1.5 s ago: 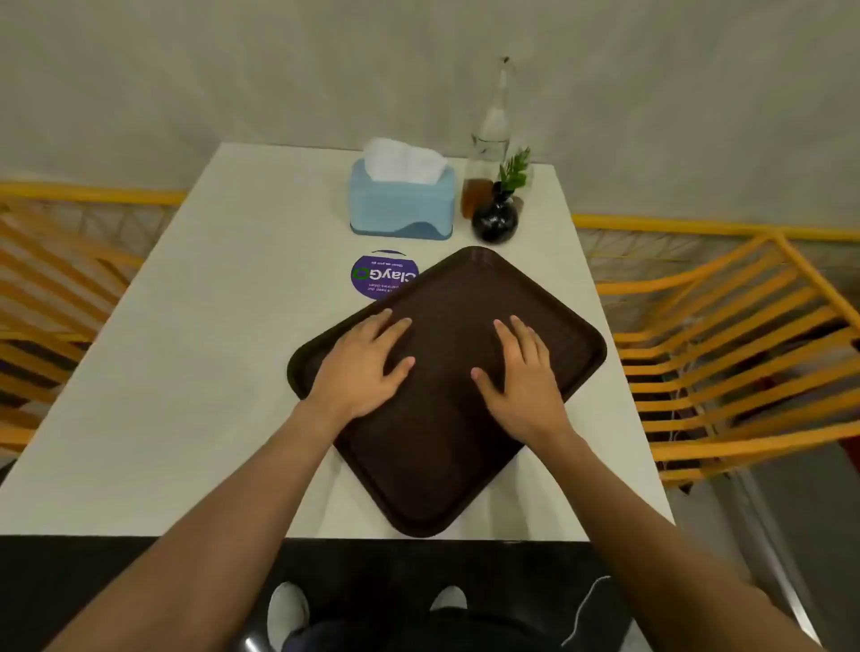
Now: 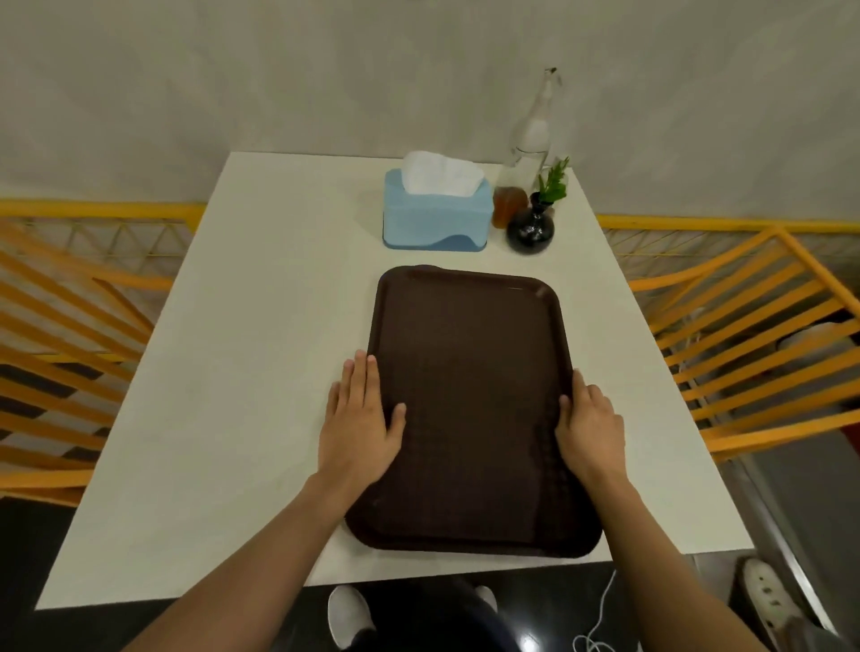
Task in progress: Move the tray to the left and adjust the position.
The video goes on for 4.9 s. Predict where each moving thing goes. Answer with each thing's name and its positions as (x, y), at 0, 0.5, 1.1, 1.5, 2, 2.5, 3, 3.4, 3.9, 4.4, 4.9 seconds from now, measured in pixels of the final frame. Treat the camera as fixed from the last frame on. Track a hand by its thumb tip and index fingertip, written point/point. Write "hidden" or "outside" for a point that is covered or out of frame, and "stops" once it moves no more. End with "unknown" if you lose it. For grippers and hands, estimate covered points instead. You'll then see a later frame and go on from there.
dark brown plastic tray: (472, 401) (390, 393) (315, 379) (279, 371) (304, 381) (301, 391) (302, 367) (300, 363) (296, 361) (283, 367) (278, 341)
left hand: (400, 401)/(366, 357) (284, 412)/(265, 392) (188, 392)/(172, 364) (147, 373)/(135, 341) (177, 389)/(168, 355) (169, 400)/(164, 365) (177, 373)/(169, 339) (175, 368)/(169, 335) (173, 366)/(165, 335) (152, 342)/(145, 313) (321, 281)/(309, 246)
right hand: (568, 396)/(579, 373) (481, 357)/(487, 330) (397, 341)/(408, 313) (361, 345)/(375, 315) (371, 376)/(395, 341) (364, 384)/(395, 344) (360, 364)/(392, 329) (357, 361)/(389, 326) (352, 359)/(383, 324) (359, 353)/(400, 323) (429, 297)/(458, 267)

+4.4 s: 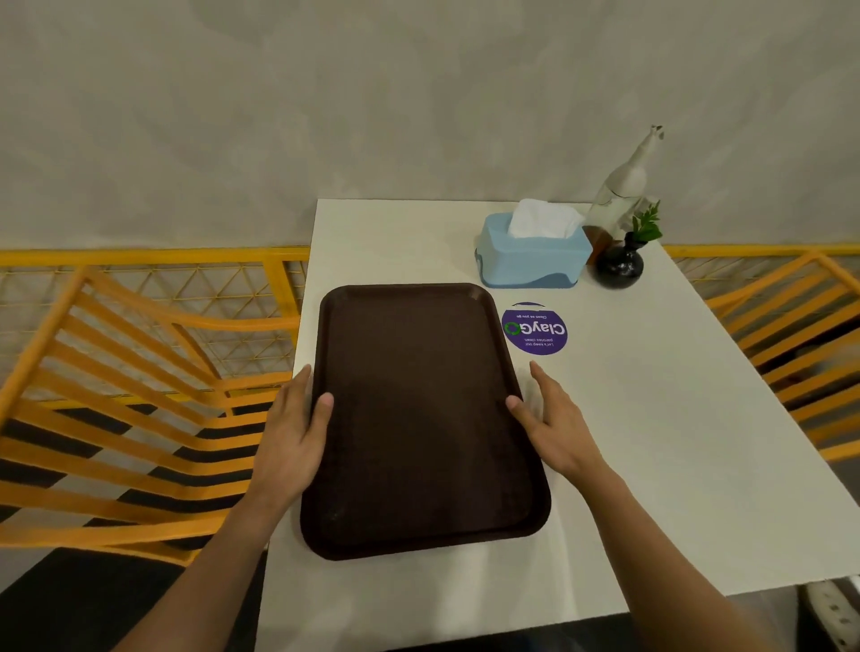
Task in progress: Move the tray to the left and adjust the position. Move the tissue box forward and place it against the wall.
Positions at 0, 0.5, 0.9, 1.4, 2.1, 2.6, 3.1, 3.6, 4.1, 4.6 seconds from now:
dark brown plastic tray: (418, 409) (410, 384) stops
light blue tissue box: (532, 249) (532, 249) (532, 249) (533, 247) (526, 249) (481, 221) (384, 217) (363, 224) (366, 221) (365, 206)
left hand: (328, 393)/(305, 364) (477, 327)/(457, 294) (543, 268)/(516, 238) (545, 266)/(491, 224) (529, 267)/(493, 239) (481, 240)/(444, 206) (370, 238)/(334, 201) (341, 240)/(314, 206) (348, 233)/(323, 201) (337, 235)/(312, 187)
right hand: (509, 393)/(532, 362) (567, 337)/(584, 307) (586, 265)/(599, 239) (573, 259)/(591, 230) (565, 266)/(577, 240) (521, 241)/(535, 215) (415, 237)/(435, 210) (386, 237)/(409, 211) (386, 227)/(406, 201) (385, 223)/(402, 198)

